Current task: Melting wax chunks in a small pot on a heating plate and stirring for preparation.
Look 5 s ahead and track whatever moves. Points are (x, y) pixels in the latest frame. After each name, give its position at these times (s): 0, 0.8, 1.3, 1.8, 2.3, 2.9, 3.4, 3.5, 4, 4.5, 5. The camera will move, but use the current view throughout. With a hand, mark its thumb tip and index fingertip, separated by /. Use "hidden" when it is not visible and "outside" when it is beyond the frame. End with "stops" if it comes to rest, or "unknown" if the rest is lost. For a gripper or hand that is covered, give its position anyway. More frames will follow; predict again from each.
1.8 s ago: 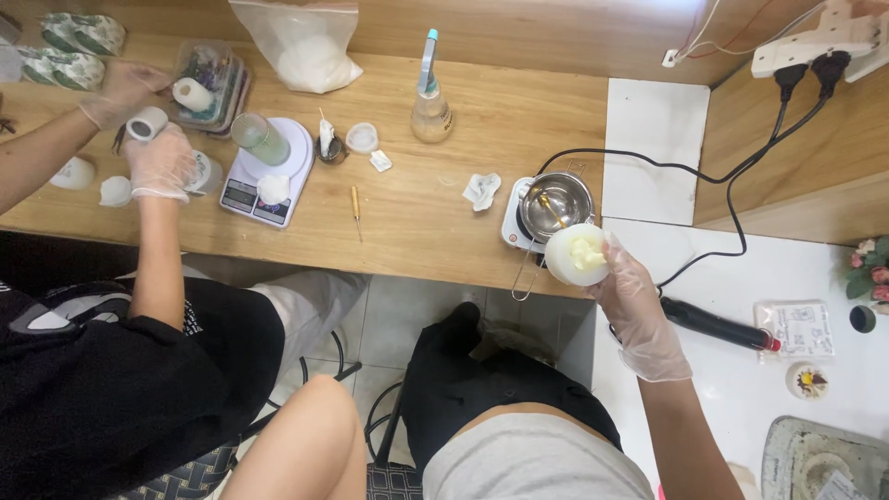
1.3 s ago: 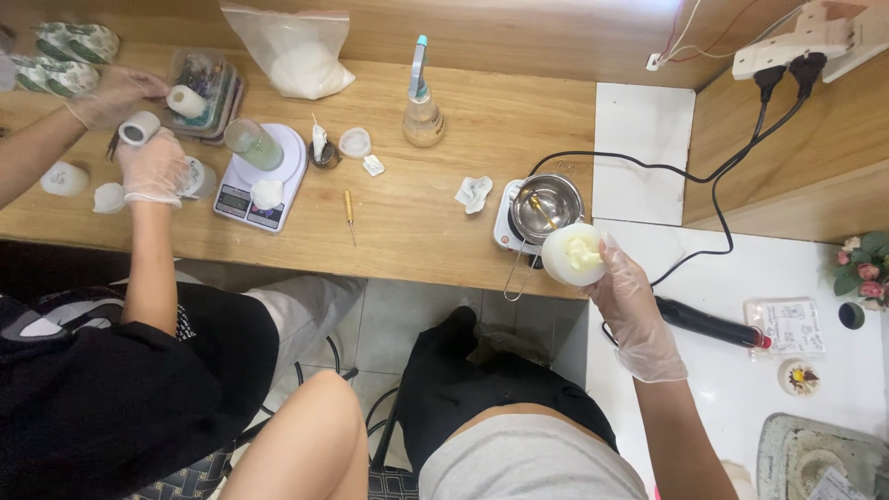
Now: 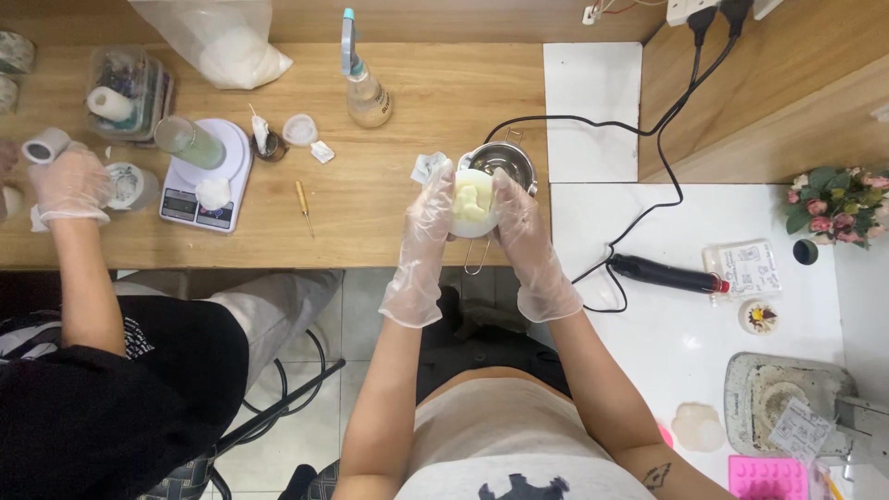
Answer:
white round silicone mold: (472, 204) (475, 219) (481, 206) (487, 216) (492, 222) (479, 238) (485, 255) (490, 262) (514, 266) (477, 251) (443, 260)
pale yellow wax flower: (472, 201) (472, 218) (480, 202) (486, 215) (493, 217) (474, 216) (487, 227) (495, 229) (523, 235) (559, 187) (565, 189)
left hand: (445, 175)/(460, 174) (451, 179)/(465, 190) (458, 192)/(473, 198) (457, 188)/(476, 205) (458, 191)/(487, 198) (439, 190)/(478, 200) (462, 194)/(481, 190) (472, 196)/(489, 192) (501, 209)/(517, 218) (462, 222)/(474, 228) (422, 241)/(436, 244)
right hand: (499, 182)/(474, 188) (504, 198)/(482, 202) (504, 188)/(491, 197) (520, 191)/(495, 190) (527, 178)/(482, 192) (500, 207)/(469, 224) (502, 244)/(497, 235) (507, 258)/(508, 237) (511, 260)/(499, 198) (628, 160)/(532, 159) (598, 187)/(553, 161)

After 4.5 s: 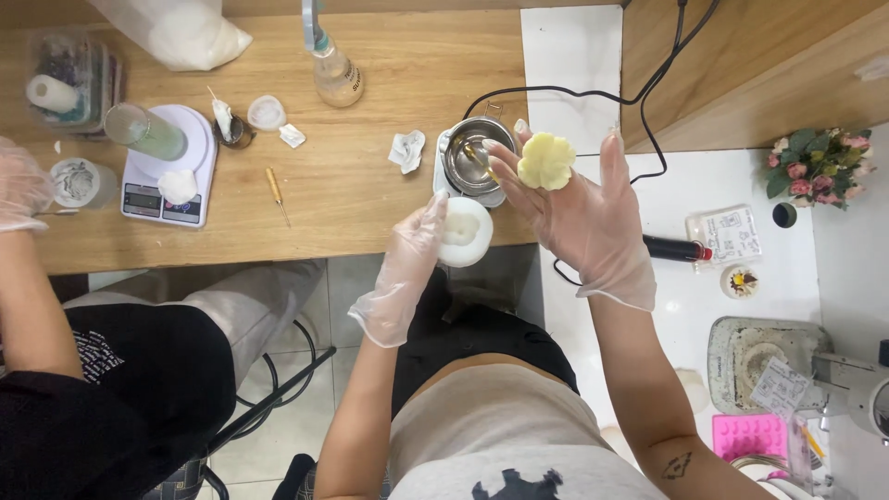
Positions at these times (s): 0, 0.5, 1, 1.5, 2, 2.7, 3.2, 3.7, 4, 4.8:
white round silicone mold: (463, 231) (428, 239) (400, 209) (401, 208) (399, 199) (459, 262) (405, 218) (398, 218) (385, 209) (385, 209)
pale yellow wax flower: (546, 161) (553, 163) (544, 195) (571, 190) (566, 192) (586, 203) (539, 211) (517, 204) (499, 204) (442, 219)
left hand: (446, 202)/(459, 207) (406, 223)/(420, 225) (391, 209)/(395, 220) (397, 209)/(397, 213) (397, 212)/(398, 206) (461, 282)/(457, 252) (400, 225)/(399, 214) (390, 219)/(380, 218) (386, 216)/(373, 213) (406, 210)/(444, 189)
right hand: (616, 131)/(517, 133) (588, 160)/(540, 134) (582, 195)/(519, 168) (603, 201)/(547, 173) (599, 204)/(547, 171) (607, 231)/(579, 180) (522, 241)/(539, 165) (497, 233)/(523, 173) (485, 232)/(499, 171) (442, 248)/(444, 193)

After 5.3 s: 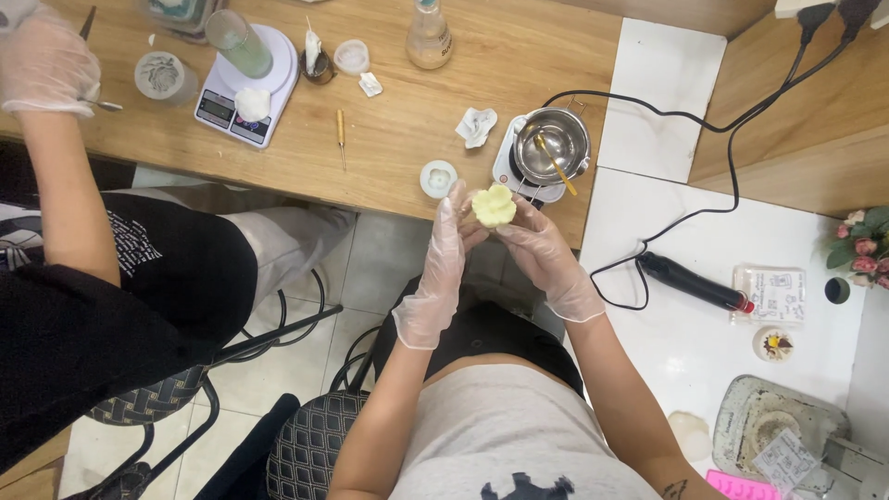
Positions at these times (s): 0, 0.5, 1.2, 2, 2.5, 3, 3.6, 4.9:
pale yellow wax flower: (493, 206) (480, 210) (460, 207) (468, 215) (471, 221) (504, 217) (526, 206) (527, 211)
left hand: (444, 201)/(461, 182) (453, 208)/(455, 183) (439, 188)/(480, 190) (452, 195)/(480, 225) (453, 202)/(480, 219) (458, 202)/(480, 189) (496, 215)/(501, 195) (515, 217)/(517, 199)
right hand: (501, 230)/(495, 189) (486, 233)/(487, 191) (460, 226)/(499, 176) (461, 225)/(479, 205) (468, 226)/(481, 215) (536, 197)/(479, 195) (536, 219)/(529, 186) (541, 210)/(529, 192)

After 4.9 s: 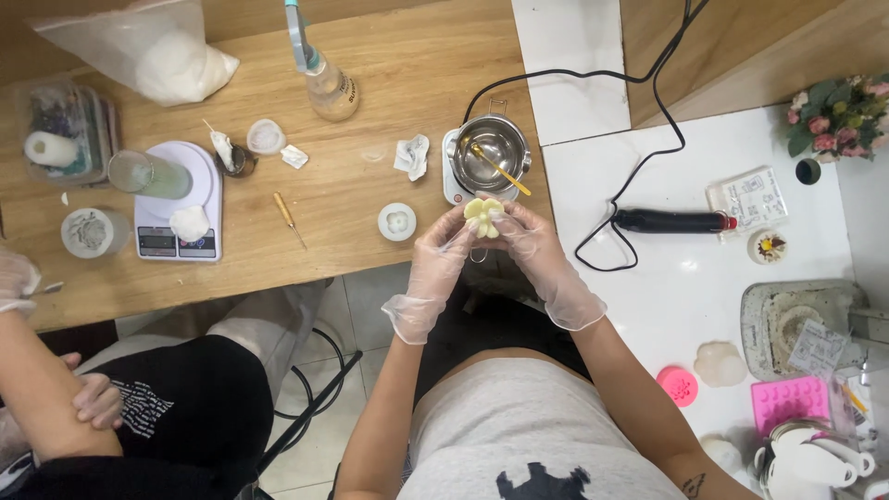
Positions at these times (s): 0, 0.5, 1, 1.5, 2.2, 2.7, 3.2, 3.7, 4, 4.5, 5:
pale yellow wax flower: (483, 217) (458, 223) (483, 228) (586, 258) (567, 285) (574, 270) (454, 270) (440, 265) (442, 266) (440, 243) (445, 223)
pink round silicone mold: (676, 385) (676, 385) (676, 385) (676, 385) (671, 376) (681, 312) (565, 280) (520, 296) (526, 288) (547, 275) (588, 271)
left hand: (474, 226)/(471, 206) (452, 234)/(447, 213) (486, 233)/(487, 213) (587, 259)/(587, 255) (570, 286)/(565, 278) (577, 273)/(571, 260) (456, 268)/(426, 224) (437, 267)/(421, 223) (441, 268)/(421, 223) (437, 246)/(419, 213) (425, 224)/(440, 207)
right hand: (494, 214)/(478, 198) (470, 217)/(453, 212) (509, 232)/(493, 205) (651, 377)/(676, 377) (653, 371)/(689, 379) (653, 315)/(703, 302) (542, 297)/(583, 258) (503, 313)/(535, 273) (509, 305)/(542, 267) (528, 290)/(564, 253) (566, 284)/(604, 250)

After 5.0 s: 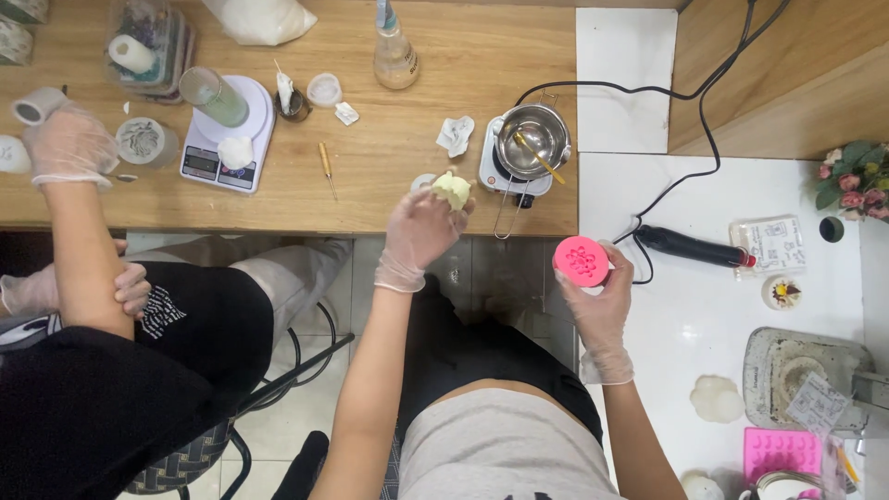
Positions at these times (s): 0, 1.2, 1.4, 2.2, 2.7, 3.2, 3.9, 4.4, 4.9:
pale yellow wax flower: (450, 190) (508, 194) (515, 176) (505, 154) hidden hidden (527, 140) (521, 140) (475, 159)
pink round silicone mold: (581, 261) (635, 301) stops
small pale yellow wax chunk: hidden hidden hidden hidden hidden hidden (573, 136) (546, 157) (524, 160)
left hand: (430, 186)/(448, 174) (488, 177)/(505, 179) (493, 162)/(516, 166) (495, 146)/(495, 158) (532, 129)/(533, 148) (549, 120)/(555, 155) (509, 121)/(533, 156) (507, 116)/(535, 138) (480, 150)/(483, 151)
right hand: (557, 274)/(601, 247) (551, 241)/(577, 192) (518, 197)/(529, 162) (511, 142)/(515, 134) (540, 134)/(540, 141) (568, 124)/(542, 160) (594, 107)/(566, 158) (558, 128)/(546, 154) (523, 167)/(521, 156)

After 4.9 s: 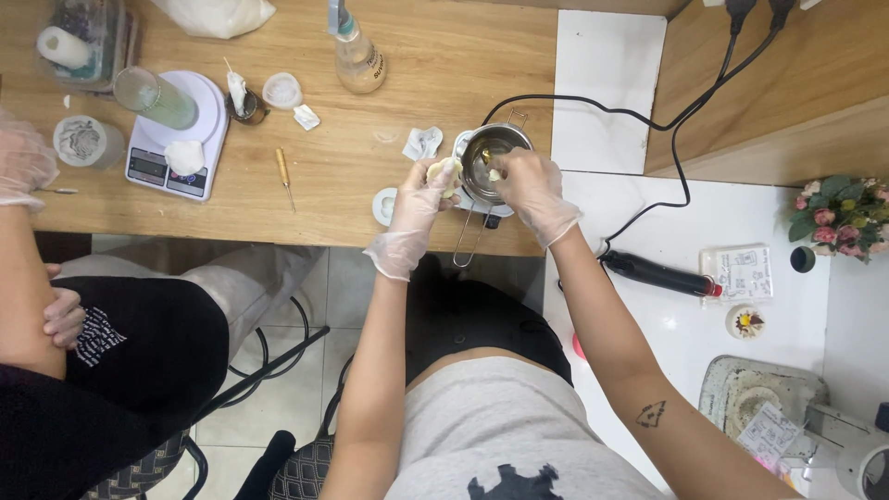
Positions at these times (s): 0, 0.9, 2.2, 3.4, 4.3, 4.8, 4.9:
pale yellow wax flower: (443, 172) (453, 171) (454, 179) (501, 149) (473, 157) (495, 184) (493, 186)
left hand: (449, 165)/(452, 163) (457, 169)/(461, 164) (453, 181)/(451, 161) (493, 142)/(498, 149) (467, 152)/(475, 157) (487, 156)/(490, 160) (489, 152)/(495, 164)
right hand: (494, 181)/(492, 169) (521, 230)/(520, 236) (515, 235)/(505, 234) (525, 140)/(504, 145) (522, 160)/(523, 142) (494, 156)/(489, 172) (498, 153)/(484, 172)

